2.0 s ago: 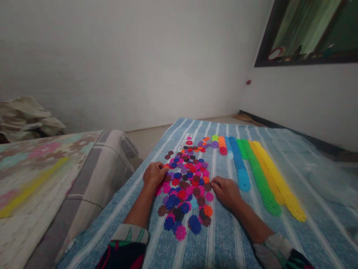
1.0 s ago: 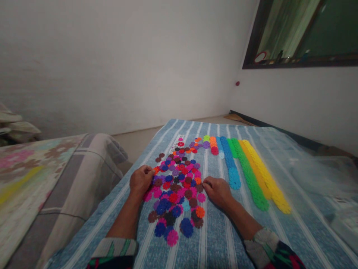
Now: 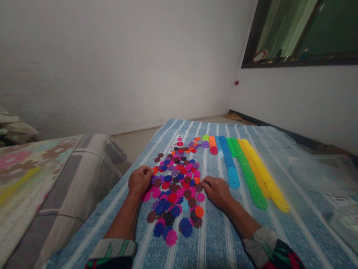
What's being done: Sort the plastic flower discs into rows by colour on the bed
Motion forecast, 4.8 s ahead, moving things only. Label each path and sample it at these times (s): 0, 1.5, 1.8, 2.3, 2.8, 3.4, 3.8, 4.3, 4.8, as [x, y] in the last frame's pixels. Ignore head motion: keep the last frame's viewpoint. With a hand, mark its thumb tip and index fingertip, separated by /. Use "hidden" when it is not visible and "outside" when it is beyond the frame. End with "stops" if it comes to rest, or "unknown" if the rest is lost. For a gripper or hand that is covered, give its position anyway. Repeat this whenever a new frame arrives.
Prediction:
small orange flower disc: [155, 170] [159, 169] [180, 164] [204, 156] hidden hidden hidden hidden hidden
left hand: [152, 171]/[151, 173] [156, 169]/[156, 170] [177, 163]/[177, 165] [200, 155]/[201, 157] [213, 151]/[209, 147] stops

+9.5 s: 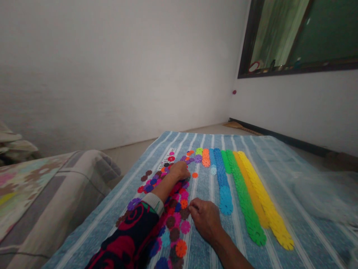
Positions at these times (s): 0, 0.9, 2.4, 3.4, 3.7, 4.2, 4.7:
small orange flower disc: [195, 175] [195, 175] [195, 175] [195, 175] [195, 174] [207, 163] [206, 164]
left hand: [185, 174]/[186, 172] [181, 155]/[178, 154] [179, 164]/[179, 166] [192, 175]/[193, 174] [193, 176]/[193, 174] [204, 165]/[205, 164] unknown
right hand: [192, 207]/[189, 211] [192, 208]/[190, 214] [193, 207]/[190, 212] [207, 227]/[202, 233] stops

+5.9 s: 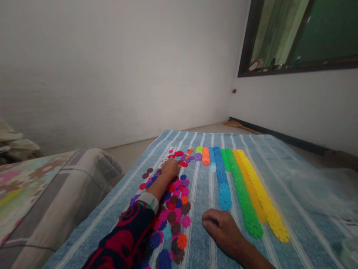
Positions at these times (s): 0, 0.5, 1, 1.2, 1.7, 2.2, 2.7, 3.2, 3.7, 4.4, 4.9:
orange flower disc: [190, 152] [190, 152] [190, 152] [190, 152] [190, 152] [190, 152] [190, 152] [190, 150] [190, 151] [206, 163] [206, 163]
left hand: [180, 165]/[177, 167] [175, 163]/[175, 165] [203, 160]/[204, 164] [203, 161]/[204, 164] [187, 155]/[189, 155] [186, 158]/[189, 155] [185, 154]/[186, 152] [187, 155]/[188, 152] [187, 155]/[187, 153] [202, 165]/[203, 164] [203, 165]/[204, 164]

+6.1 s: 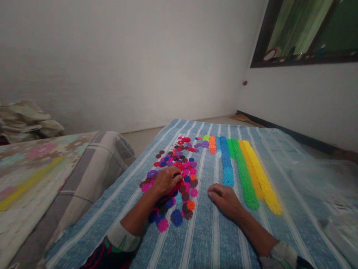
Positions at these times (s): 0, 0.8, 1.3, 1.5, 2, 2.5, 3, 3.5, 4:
left hand: [180, 175]/[180, 180] [166, 169]/[168, 172] [184, 183]/[185, 179] [181, 182]/[182, 181] [172, 178]/[172, 182] [170, 177]/[170, 180] [171, 179]/[172, 181] stops
right hand: [210, 193]/[208, 197] [211, 192]/[210, 194] [211, 191]/[210, 193] [211, 191]/[209, 193] [210, 190]/[209, 194] [197, 179]/[192, 176] [194, 180]/[190, 179] [193, 182]/[189, 181] [194, 180]/[196, 180]

